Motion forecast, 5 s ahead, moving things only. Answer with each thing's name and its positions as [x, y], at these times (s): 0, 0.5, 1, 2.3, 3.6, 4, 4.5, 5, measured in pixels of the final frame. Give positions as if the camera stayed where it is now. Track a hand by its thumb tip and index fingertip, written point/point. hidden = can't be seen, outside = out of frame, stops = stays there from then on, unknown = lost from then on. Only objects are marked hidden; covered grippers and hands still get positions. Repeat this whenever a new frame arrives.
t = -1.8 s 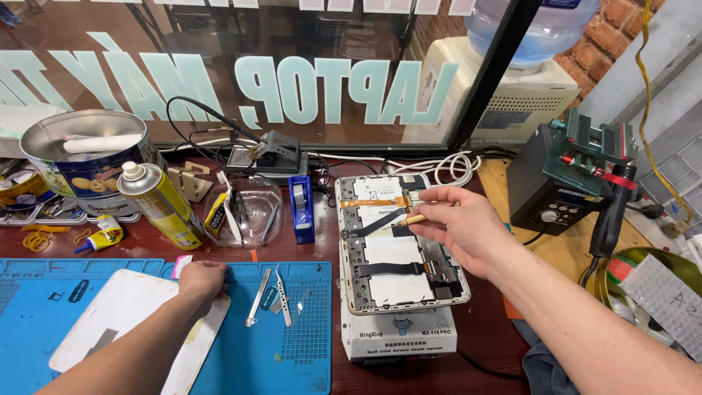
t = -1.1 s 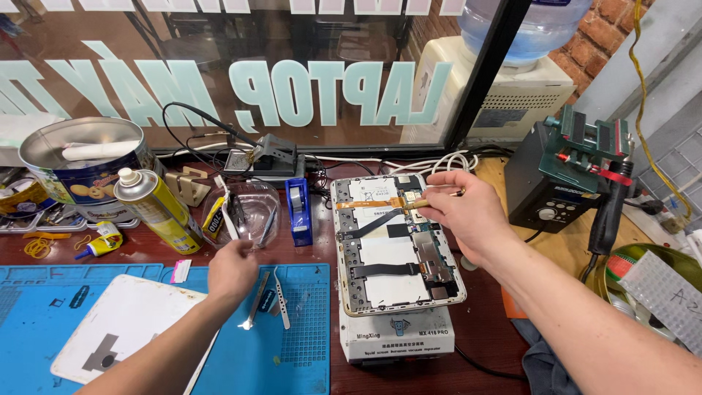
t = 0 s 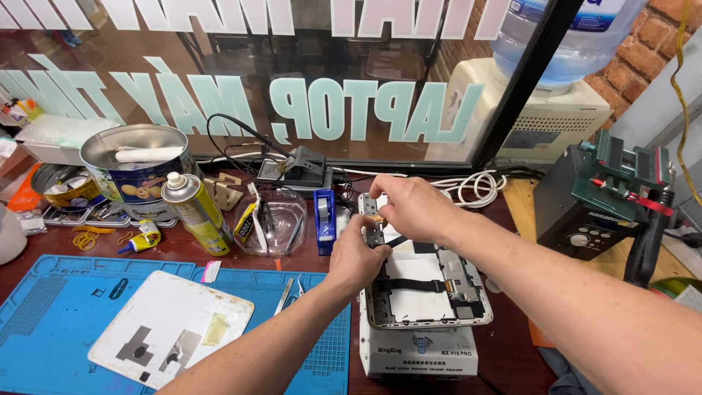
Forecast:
small brass precision screwdriver: [383, 214] hidden hidden [391, 205] [468, 235] [488, 212] [455, 197] [453, 194]
left hand: [388, 250]/[371, 226] [387, 248]/[370, 232] [387, 251]/[375, 241] [384, 241]/[376, 227] [259, 279]/[257, 277] [299, 235]/[297, 244] [383, 245]/[376, 245] [384, 245]/[377, 244]
right hand: [384, 207]/[377, 196] [385, 209]/[380, 202] [375, 207]/[374, 202] [392, 210]/[378, 203] [479, 227]/[475, 229] [490, 206]/[493, 192] [452, 192]/[453, 177] [450, 191]/[450, 176]

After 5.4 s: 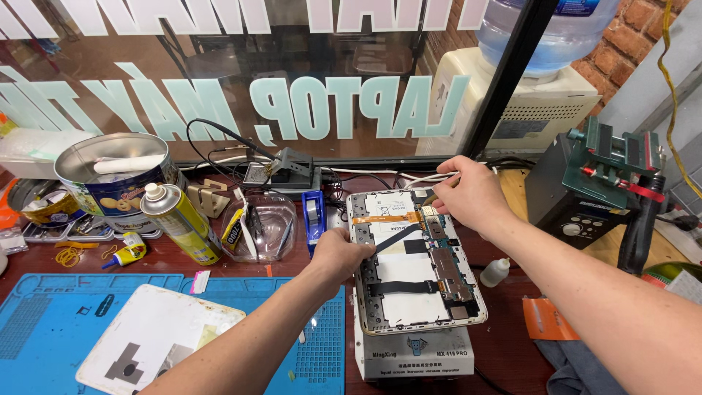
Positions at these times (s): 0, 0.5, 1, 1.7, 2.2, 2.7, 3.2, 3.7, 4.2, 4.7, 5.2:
small brass precision screwdriver: [440, 190] [418, 195] [420, 196] [423, 198] [422, 202] [422, 197] [431, 182] [436, 209] [458, 209] [466, 245] [459, 194]
left hand: [373, 248]/[365, 246] [374, 248]/[366, 246] [401, 219]/[391, 202] [418, 227]/[402, 205] [417, 229]/[402, 203] [417, 228]/[404, 203] [412, 207]/[406, 202] [256, 276]/[251, 275] [245, 277]/[243, 273] [357, 230]/[362, 240] [373, 232]/[353, 222]
right hand: [438, 189]/[438, 174] [412, 185]/[421, 177] [420, 180]/[424, 177] [415, 184]/[420, 181] [418, 183]/[415, 180] [423, 181]/[412, 178] [429, 173]/[425, 162] [441, 198]/[437, 190] [462, 196]/[462, 186] [465, 233]/[462, 210] [458, 188]/[459, 170]

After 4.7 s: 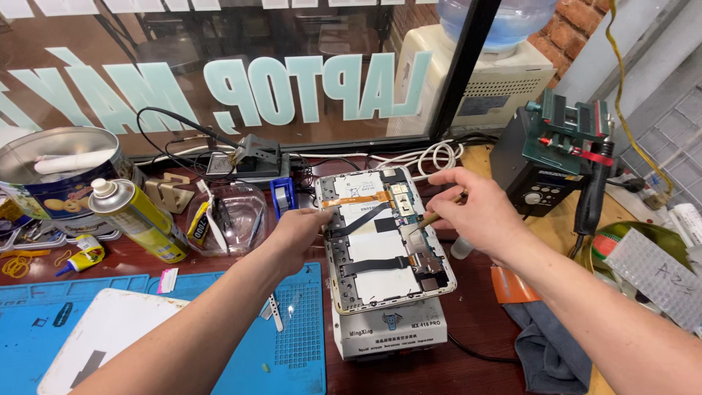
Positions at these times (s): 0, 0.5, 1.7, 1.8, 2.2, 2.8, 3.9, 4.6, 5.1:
small brass precision screwdriver: [437, 216] [428, 167] [391, 152] [391, 152] [389, 152] [385, 156] hidden hidden [379, 156]
left hand: [330, 211]/[335, 221] [346, 212]/[326, 203] [349, 213]/[336, 212] [348, 213]/[337, 213] [347, 213]/[336, 212] [349, 213]/[338, 212] [349, 215]/[338, 215] [349, 215]/[340, 216] [347, 211]/[338, 209]
right hand: [435, 203]/[431, 182] [426, 161]/[427, 143] [389, 144]/[387, 126] [389, 146]/[387, 127] [389, 145]/[388, 127] [388, 145]/[382, 129] [370, 143]/[359, 141] [376, 145]/[369, 139] [376, 144]/[368, 137]

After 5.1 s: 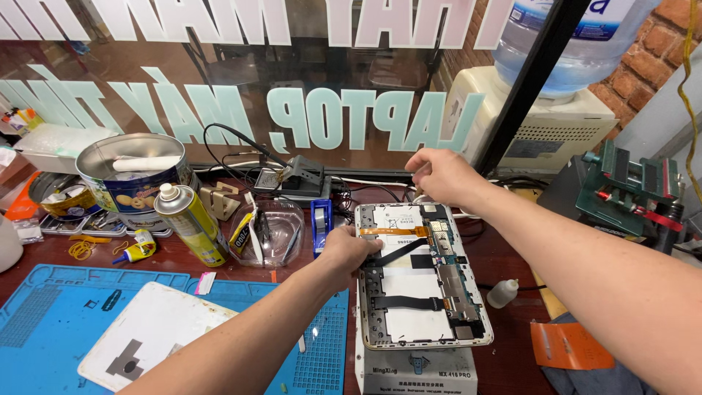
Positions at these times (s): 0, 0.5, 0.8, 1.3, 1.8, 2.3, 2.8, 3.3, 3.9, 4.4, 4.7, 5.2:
small brass precision screwdriver: [420, 192] [432, 182] [432, 199] [427, 225] [411, 236] [414, 213] [403, 193] [400, 193] hidden hidden hidden hidden
left hand: [382, 243]/[373, 239] [373, 222]/[342, 211] [401, 222]/[393, 209] [284, 262]/[280, 263] [257, 298]/[252, 298] [323, 259]/[319, 258] [383, 229]/[370, 195] [384, 231]/[382, 203] [384, 230]/[379, 201] [384, 231]/[382, 205] stops
right hand: [418, 180]/[411, 172] [436, 177]/[426, 163] [437, 191]/[436, 177] [431, 213]/[429, 205] [420, 225]/[418, 216] [419, 204]/[421, 187] [403, 188]/[404, 168] [401, 189]/[401, 167] [393, 183]/[393, 166] [387, 182]/[386, 175] [380, 182]/[373, 172] [381, 179]/[373, 173]

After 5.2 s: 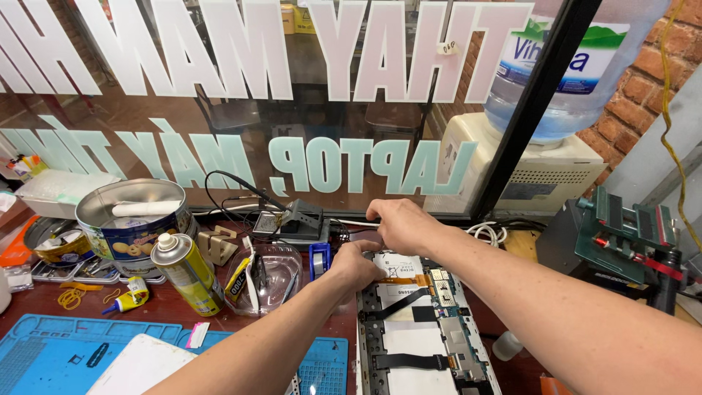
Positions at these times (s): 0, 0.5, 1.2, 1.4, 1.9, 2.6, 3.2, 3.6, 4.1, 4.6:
small brass precision screwdriver: hidden hidden hidden hidden hidden [428, 230] [441, 266] [495, 280] [500, 298] [505, 307]
left hand: [385, 276]/[381, 250] [386, 276]/[380, 250] [383, 276]/[379, 249] [383, 276]/[377, 248] [377, 265]/[375, 247] [302, 257]/[296, 258] [245, 341]/[250, 333] [293, 287]/[296, 297] [369, 290]/[365, 293] [367, 289]/[374, 295]
right hand: [379, 225]/[372, 218] [375, 235]/[373, 221] [376, 230]/[370, 218] [386, 226]/[372, 216] [391, 227]/[383, 222] [425, 223]/[421, 218] [448, 258]/[443, 253] [499, 269]/[496, 251] [502, 287]/[505, 268] [505, 303]/[506, 281]

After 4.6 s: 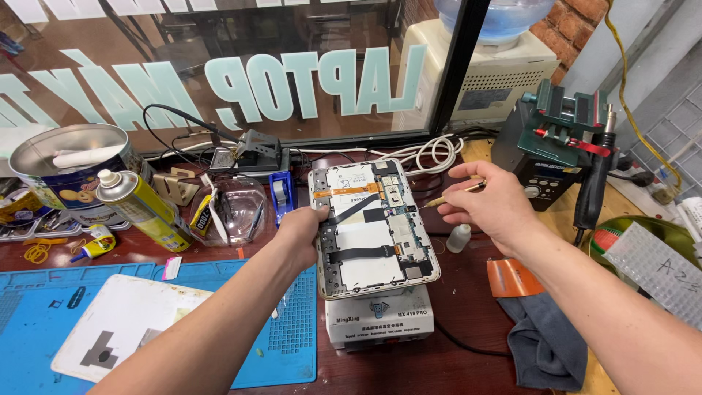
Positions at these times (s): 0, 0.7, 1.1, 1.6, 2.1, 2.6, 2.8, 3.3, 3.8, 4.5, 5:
opened white tablet with exposed circuitry: [372, 226] [367, 207] stops
small brass precision screwdriver: [448, 199] [423, 211] [422, 216] [403, 218] [384, 221] [393, 228] [397, 224] [422, 218] [417, 221] stops
left hand: [325, 205]/[334, 210] [327, 184]/[332, 190] [373, 217]/[379, 211] [387, 247]/[392, 238] [388, 252]/[388, 243] [382, 253]/[388, 241] [383, 252]/[389, 242] [389, 238]/[389, 239] [382, 239]/[389, 235] stops
right hand: [447, 194]/[449, 176] [420, 206]/[416, 181] [420, 213]/[415, 187] [387, 212]/[373, 202] [381, 209]/[374, 205] [394, 215]/[383, 211] [400, 221]/[384, 213] [423, 213]/[411, 198] [415, 211]/[407, 197] stops

